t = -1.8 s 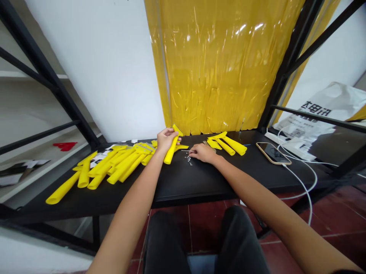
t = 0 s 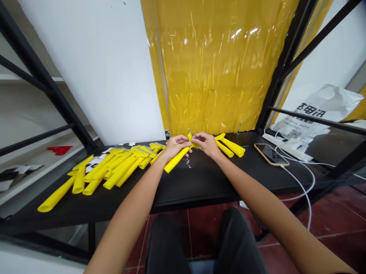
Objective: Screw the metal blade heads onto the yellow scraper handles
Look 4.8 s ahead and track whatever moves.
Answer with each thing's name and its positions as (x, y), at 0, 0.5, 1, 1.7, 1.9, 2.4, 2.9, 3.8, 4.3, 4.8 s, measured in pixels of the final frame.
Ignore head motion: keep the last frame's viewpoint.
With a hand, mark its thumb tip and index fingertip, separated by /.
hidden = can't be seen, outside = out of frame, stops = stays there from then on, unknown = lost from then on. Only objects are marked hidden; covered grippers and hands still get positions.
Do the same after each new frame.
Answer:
left hand: (193, 144)/(189, 141) (190, 143)/(186, 140) (185, 138)/(180, 137) (185, 138)/(180, 136) (185, 138)/(180, 137) (184, 137)/(180, 137) (185, 139)/(181, 138) (184, 139)/(180, 138) stops

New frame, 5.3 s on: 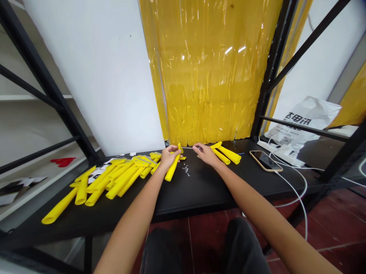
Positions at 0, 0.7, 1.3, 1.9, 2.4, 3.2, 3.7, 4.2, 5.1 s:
yellow scraper with metal blade: (174, 164) (174, 163) (173, 163) (172, 164) (170, 161) (159, 165) (155, 168) stops
yellow scraper handle: (221, 156) (221, 156) (221, 156) (221, 156) (221, 156) (219, 156) (199, 147) (175, 159) (173, 166)
small thin screwdriver: (192, 148) (193, 148) (192, 148) (192, 150) (193, 149) (224, 146) (200, 141) (210, 136) (200, 145)
flat metal blade: hidden hidden hidden hidden hidden (204, 159) (204, 159) (204, 159) (196, 145)
left hand: (183, 150)/(178, 148) (183, 148)/(177, 147) (182, 148)/(178, 146) (182, 149)/(178, 147) (179, 148)/(178, 145) (170, 159)/(173, 157) (189, 146)/(191, 151) (182, 148)/(179, 147) (186, 152)/(185, 155)
right hand: (194, 148)/(194, 150) (193, 148)/(194, 151) (192, 150)/(194, 154) (192, 151)/(194, 153) (194, 146)/(196, 153) (215, 153)/(220, 150) (198, 145)/(196, 150) (209, 142)/(209, 144) (198, 149)/(201, 151)

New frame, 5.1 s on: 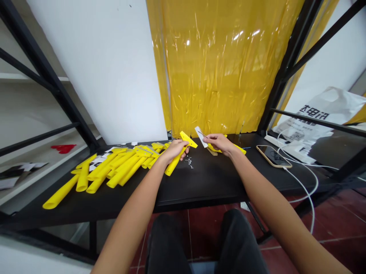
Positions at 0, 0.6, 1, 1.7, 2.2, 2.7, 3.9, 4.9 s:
small thin screwdriver: (205, 137) (200, 140) (200, 141) (199, 144) (219, 139) (210, 136) (199, 140) (191, 155)
flat metal blade: (201, 137) (194, 142) (193, 142) (191, 141) (189, 142) (190, 143) (191, 143) (183, 141)
yellow plastic clamp plate: (214, 148) hidden hidden hidden (215, 147) (211, 141) (193, 147) (182, 143)
left hand: (190, 143)/(189, 147) (194, 146)/(192, 151) (195, 143)/(190, 152) (195, 143)/(189, 151) (191, 142)/(186, 150) (191, 144)/(187, 150) (191, 145)/(190, 152) (184, 145)/(181, 149)
right hand: (203, 140)/(205, 143) (197, 146)/(197, 146) (195, 146)/(196, 146) (195, 148)/(194, 149) (215, 144)/(218, 145) (207, 142)/(212, 145) (193, 147)/(193, 145) (191, 159)/(189, 159)

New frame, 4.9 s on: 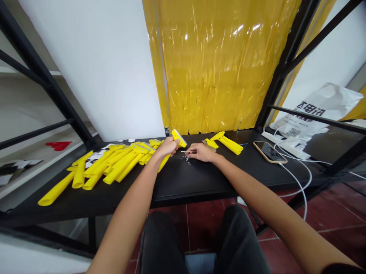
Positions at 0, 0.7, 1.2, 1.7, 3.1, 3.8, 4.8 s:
yellow scraper handle: (168, 154) (168, 156) (172, 156) (177, 158) (180, 151) (168, 146) (177, 156)
small thin screwdriver: (188, 151) (187, 157) (193, 136) (194, 136) (197, 136) (187, 150) (196, 132)
flat metal blade: (180, 137) (182, 138) (188, 140) hidden hidden hidden (183, 131)
yellow plastic clamp plate: (178, 139) (180, 140) (186, 142) (191, 145) (194, 144) (177, 135) (182, 134)
left hand: (181, 141)/(178, 145) (182, 142)/(179, 146) (190, 144)/(184, 149) (195, 146)/(190, 152) (190, 149)/(193, 140) (179, 135)/(180, 135) (191, 140)/(190, 141)
right hand: (188, 155)/(186, 156) (188, 161)/(185, 161) (189, 141)/(189, 141) (189, 140)/(189, 140) (193, 141)/(196, 144) (188, 155)/(185, 154) (193, 137)/(191, 137)

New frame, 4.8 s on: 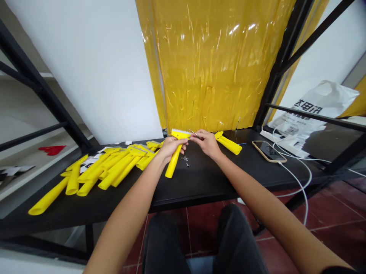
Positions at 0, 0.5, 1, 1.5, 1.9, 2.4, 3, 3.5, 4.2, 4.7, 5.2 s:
yellow scraper handle: (175, 158) (173, 158) (173, 159) (169, 155) (169, 155) (169, 156) (167, 157) stops
small thin screwdriver: (194, 133) (195, 135) (194, 136) (189, 139) stops
flat metal blade: (181, 132) (184, 135) (182, 134) (172, 132) (174, 131) (176, 132) (173, 134) stops
yellow plastic clamp plate: (180, 135) (183, 139) (181, 138) (172, 135) (174, 134) (175, 136) (173, 137) stops
left hand: (189, 141)/(188, 142) (190, 144)/(188, 148) (188, 143)/(185, 145) (179, 138)/(176, 140) (180, 139)/(178, 141) (179, 140)/(177, 143) (178, 142)/(176, 144) (176, 143)/(174, 146) stops
right hand: (191, 138)/(189, 138) (188, 141)/(193, 139) (190, 138)/(193, 139) (191, 142)/(186, 141) (191, 142)/(186, 142) (193, 138)/(191, 138) (192, 138)/(190, 136) (190, 144)/(190, 142) (191, 142)/(194, 146) (190, 141)/(192, 142) (191, 140)/(192, 141)

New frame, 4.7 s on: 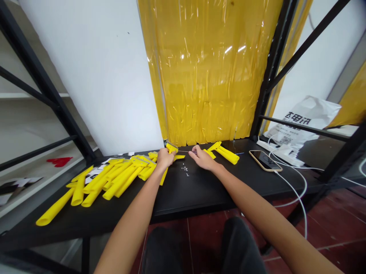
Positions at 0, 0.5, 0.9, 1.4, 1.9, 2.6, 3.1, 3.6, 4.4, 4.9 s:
small thin screwdriver: (188, 151) (188, 150) (188, 151) (189, 151) (189, 150) (189, 151) (189, 150) (185, 162) (185, 167) (184, 168)
left hand: (176, 153)/(173, 156) (176, 153)/(174, 156) (176, 151)/(174, 154) (176, 151)/(175, 155) (175, 151)/(175, 153) (175, 151)/(175, 154) (177, 152)/(176, 153) (174, 148)/(172, 146) (176, 147)/(173, 144) (178, 148)/(172, 143)
right hand: (190, 152)/(192, 153) (190, 151)/(192, 151) (190, 153)/(191, 151) (191, 150)/(192, 153) (192, 150)/(192, 151) (191, 151)/(193, 156) (191, 150)/(193, 159) (187, 168)/(187, 165) (188, 169)/(186, 169) (187, 170)/(185, 169)

